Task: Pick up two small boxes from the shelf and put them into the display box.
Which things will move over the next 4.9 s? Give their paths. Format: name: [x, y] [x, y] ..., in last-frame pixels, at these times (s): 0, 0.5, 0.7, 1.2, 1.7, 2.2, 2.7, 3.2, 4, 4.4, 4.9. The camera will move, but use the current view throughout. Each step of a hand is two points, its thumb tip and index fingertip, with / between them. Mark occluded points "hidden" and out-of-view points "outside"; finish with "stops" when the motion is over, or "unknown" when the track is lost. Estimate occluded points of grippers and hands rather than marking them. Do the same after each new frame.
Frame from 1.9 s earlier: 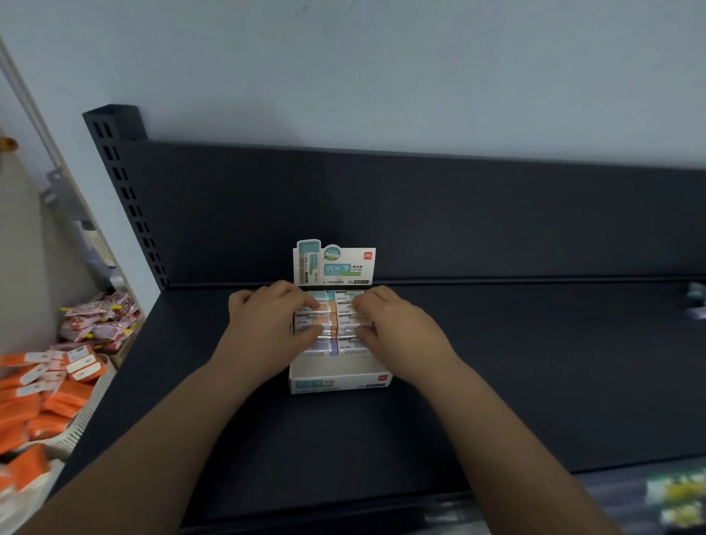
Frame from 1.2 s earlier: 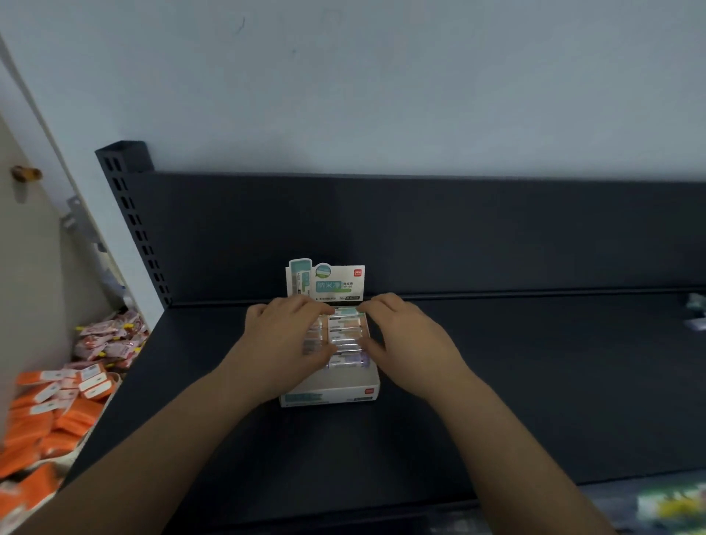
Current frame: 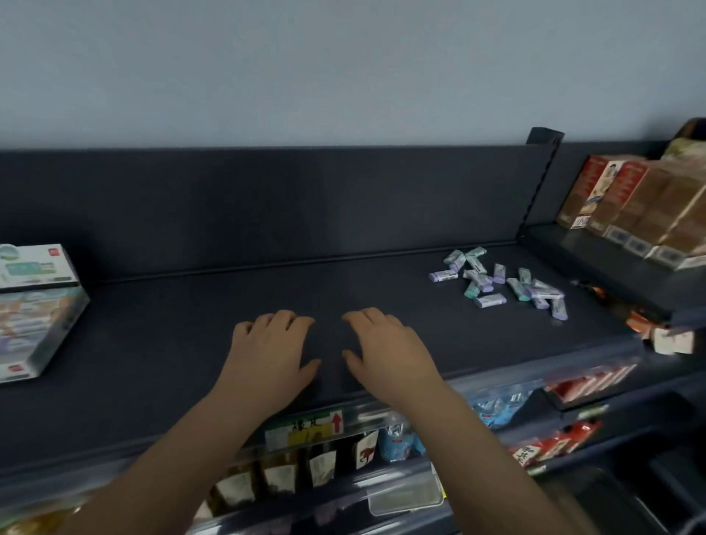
small purple and white box: [480, 280] [480, 280] [480, 280] [480, 280] [477, 284] [445, 272] [266, 299] [140, 322] outside outside outside
small purple and white box: [545, 292] [545, 292] [545, 292] [545, 291] [529, 287] [478, 278] [315, 293] [181, 317] outside [9, 317] [16, 332]
left hand: [325, 351]/[316, 306] [412, 330]/[405, 294] [447, 323]/[443, 291] [488, 287]/[494, 268] [461, 276]/[470, 269] [452, 271]/[449, 262] [269, 303]/[280, 293] [143, 328]/[153, 306] outside/[0, 308] outside/[6, 310] outside
right hand: [343, 345]/[343, 308] [441, 316]/[445, 287] [485, 312]/[485, 283] [554, 298]/[535, 282] [533, 289]/[519, 280] [478, 283]/[472, 274] [316, 303]/[320, 287] [187, 331]/[170, 305] outside [16, 327]/outside [20, 338]/[12, 329]

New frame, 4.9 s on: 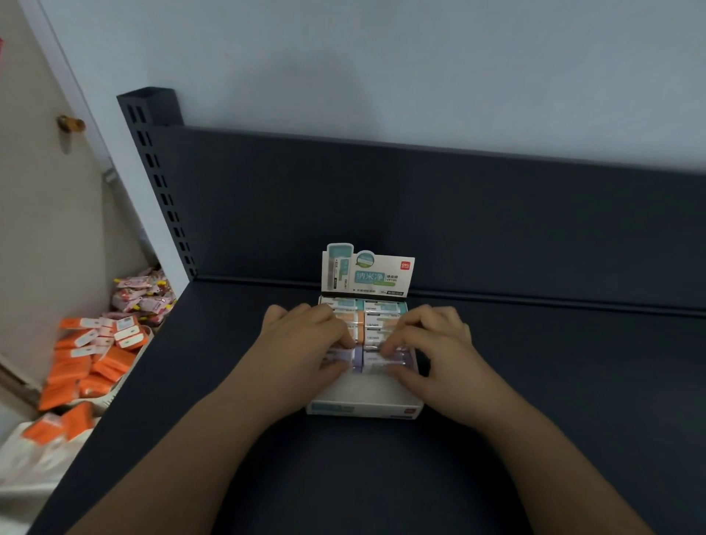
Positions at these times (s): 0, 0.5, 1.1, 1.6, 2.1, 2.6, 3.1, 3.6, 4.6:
left hand: [354, 354]/[358, 343] [356, 354]/[354, 345] [353, 357]/[344, 343] [352, 348]/[350, 336] [577, 428]/[571, 354] outside outside outside outside
right hand: [388, 366]/[379, 353] [386, 363]/[393, 356] [390, 365]/[397, 360] [409, 358]/[408, 344] [608, 426]/[604, 364] outside outside outside outside

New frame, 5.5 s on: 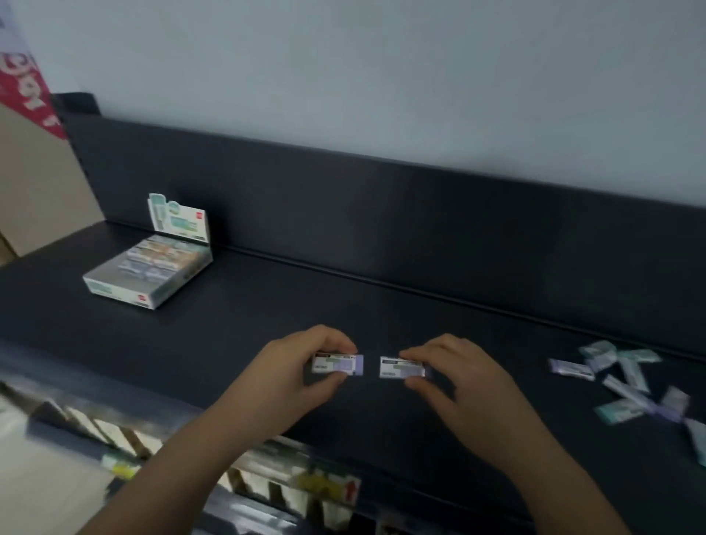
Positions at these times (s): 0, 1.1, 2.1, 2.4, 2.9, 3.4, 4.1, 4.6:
small purple and white box: [338, 364] [179, 303] [116, 254] [122, 262] [129, 259] stops
small purple and white box: [403, 368] [222, 304] [143, 261] [153, 268] [161, 267] stops
left hand: [345, 377]/[356, 355] [182, 311]/[194, 295] [123, 261]/[133, 249] [129, 265]/[139, 256] [131, 262]/[144, 252] [131, 263]/[136, 253] [132, 263]/[143, 249] [141, 267]/[156, 248]
right hand: [408, 383]/[396, 356] [222, 313]/[216, 297] [143, 265]/[151, 252] [152, 266]/[158, 257] [157, 271]/[164, 261] [157, 271]/[167, 258] [155, 271]/[169, 263] [169, 271]/[196, 252]

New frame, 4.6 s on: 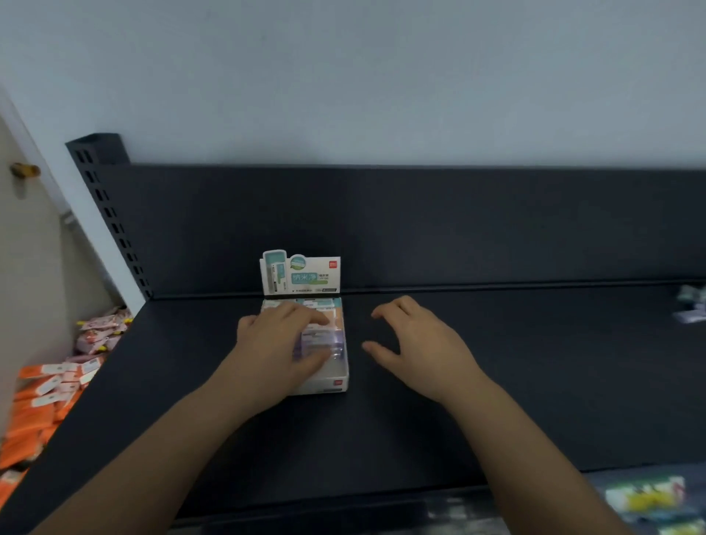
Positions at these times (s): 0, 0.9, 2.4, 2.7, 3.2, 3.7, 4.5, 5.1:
small teal and white box: hidden outside outside outside outside [704, 337] [553, 353] [410, 333]
small teal and white box: hidden outside outside outside outside outside [648, 340] [498, 329]
left hand: [331, 346]/[331, 318] [652, 383]/[624, 327] outside outside outside [668, 346]/[660, 336] [538, 363]/[517, 350] [409, 340]/[398, 326]
right hand: [363, 340]/[369, 308] [681, 370]/[665, 328] outside outside outside [699, 349]/[666, 330] [563, 363]/[540, 335] [452, 350]/[435, 336]

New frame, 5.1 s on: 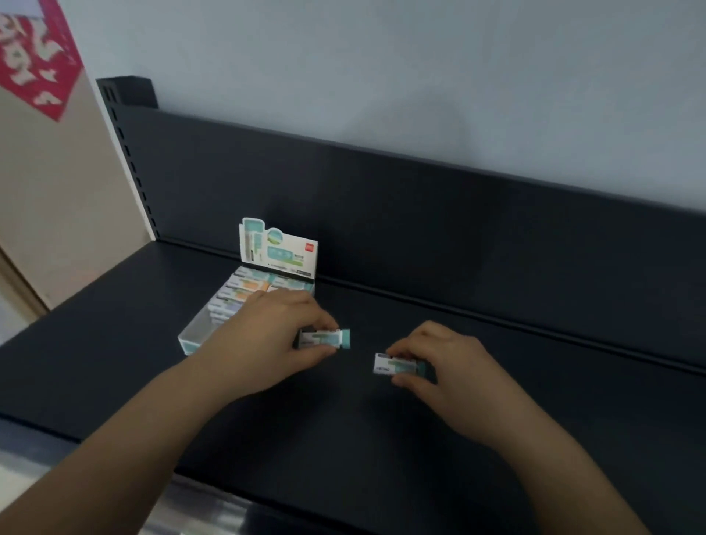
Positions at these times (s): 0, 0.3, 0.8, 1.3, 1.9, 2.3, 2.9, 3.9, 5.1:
small teal and white box: [325, 339] [220, 299] [194, 307] [197, 322] [195, 323] [197, 324] [198, 325] [198, 325] hidden
small teal and white box: [398, 366] [256, 312] [223, 311] [218, 331] [223, 336] [224, 339] [228, 338] [229, 335] hidden
left hand: [340, 348]/[342, 330] [244, 317]/[255, 298] [230, 330]/[242, 324] [235, 334]/[236, 331] [231, 340]/[217, 324] [230, 338]/[219, 325] [230, 337]/[219, 324] [224, 341]/[214, 325] [543, 493]/[546, 441]
right hand: [389, 375]/[379, 353] [273, 325]/[273, 302] [246, 328]/[250, 315] [252, 332]/[248, 336] [244, 344]/[244, 337] [247, 343]/[242, 335] [264, 337]/[268, 346] [258, 343]/[272, 341] [660, 528]/[648, 474]

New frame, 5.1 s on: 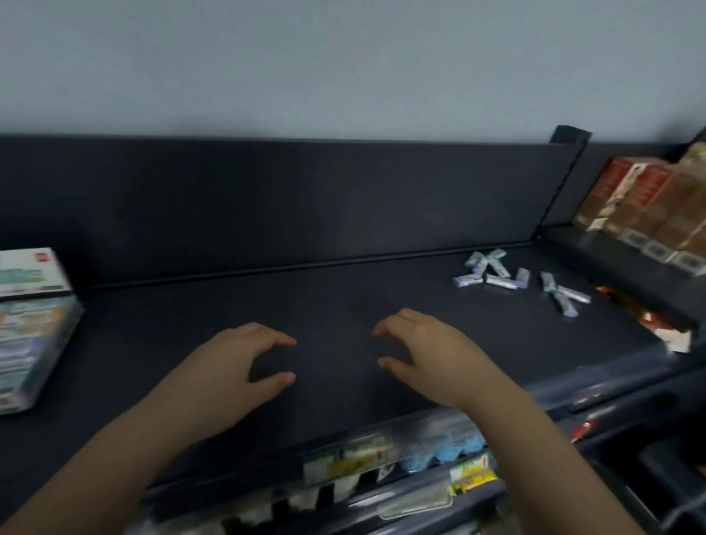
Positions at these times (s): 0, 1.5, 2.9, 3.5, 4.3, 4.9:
small teal and white box: [499, 268] [499, 268] [367, 298] [287, 335] [52, 348] outside
small teal and white box: [548, 282] [586, 272] [440, 278] [334, 327] outside outside
left hand: [296, 373]/[301, 337] [499, 274]/[495, 262] [376, 307]/[384, 288] [291, 346]/[300, 322] [50, 360]/[58, 327] outside
right hand: [376, 357]/[371, 328] [569, 284]/[537, 261] [411, 299]/[397, 285] [335, 335]/[321, 318] [114, 346]/[99, 316] outside

